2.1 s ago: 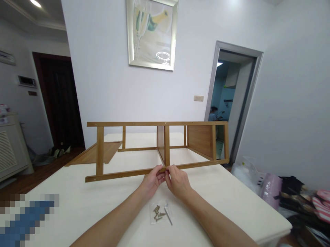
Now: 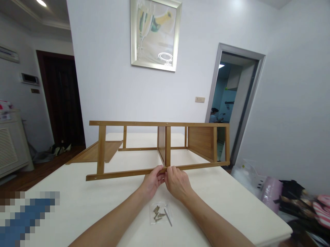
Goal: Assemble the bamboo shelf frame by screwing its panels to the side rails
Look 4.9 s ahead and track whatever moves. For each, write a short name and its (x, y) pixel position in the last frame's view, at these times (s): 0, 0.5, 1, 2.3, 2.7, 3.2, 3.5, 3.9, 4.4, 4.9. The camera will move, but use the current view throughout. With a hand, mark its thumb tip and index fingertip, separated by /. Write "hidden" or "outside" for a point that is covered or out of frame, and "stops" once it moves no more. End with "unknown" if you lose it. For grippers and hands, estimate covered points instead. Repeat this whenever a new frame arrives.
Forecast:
silver hex key: (168, 216) (168, 216) (168, 216) (169, 218) (172, 215) (171, 174) (174, 180) (169, 179) (168, 181) (165, 181)
left hand: (163, 166)/(164, 168) (164, 166)/(164, 168) (162, 166)/(162, 168) (155, 165)/(158, 171) (155, 165)/(158, 171) (159, 166)/(162, 171) stops
right hand: (167, 172)/(169, 174) (168, 173)/(168, 174) (165, 180)/(166, 182) (170, 227)/(172, 214) (174, 219)/(173, 213) (168, 173)/(166, 166) (177, 177)/(176, 173) (172, 182)/(171, 179) (171, 183)/(171, 186) (169, 184)/(166, 184)

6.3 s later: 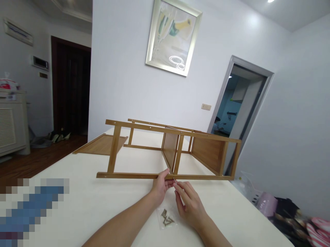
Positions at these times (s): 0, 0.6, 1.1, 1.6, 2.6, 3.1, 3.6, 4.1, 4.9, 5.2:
right hand: (179, 193)/(172, 184) (177, 191)/(172, 185) (180, 190)/(174, 182) (181, 191)/(174, 183) (181, 187)/(178, 181) (180, 188)/(180, 188) (178, 187)/(181, 196) (180, 190)/(175, 187) stops

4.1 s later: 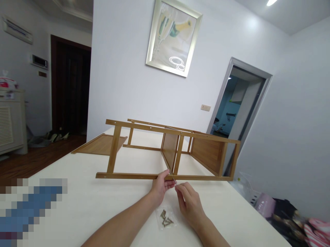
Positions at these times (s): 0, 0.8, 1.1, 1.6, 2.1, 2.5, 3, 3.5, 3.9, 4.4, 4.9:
right hand: (179, 191)/(174, 187) (181, 192)/(173, 185) (178, 191)/(174, 186) (178, 191)/(175, 183) (177, 190)/(176, 187) (177, 188)/(177, 190) (178, 185)/(180, 193) (178, 187)/(179, 192) (177, 184)/(178, 190) (179, 185)/(176, 189) (176, 183)/(177, 191)

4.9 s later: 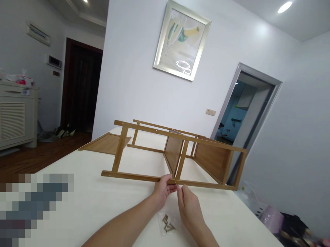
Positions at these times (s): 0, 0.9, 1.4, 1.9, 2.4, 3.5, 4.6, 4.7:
bamboo shelf frame: (181, 158) (180, 158) (177, 155) (177, 157) (177, 159) (180, 165) (184, 167) (185, 167)
silver hex key: (177, 186) (179, 187) (179, 184) (171, 173) (171, 174) (180, 178) (197, 160) (198, 160)
left hand: (171, 174)/(172, 178) (172, 174)/(173, 177) (168, 169)/(169, 175) (165, 173)/(168, 177) (171, 179)/(174, 186) (182, 168)/(181, 171) (188, 173)/(188, 175) (188, 175)/(189, 177)
right hand: (179, 187)/(179, 196) (181, 189)/(180, 195) (183, 183)/(181, 187) (176, 170)/(175, 175) (177, 170)/(176, 175) (182, 179)/(182, 183) (200, 166)/(197, 160) (202, 166)/(200, 160)

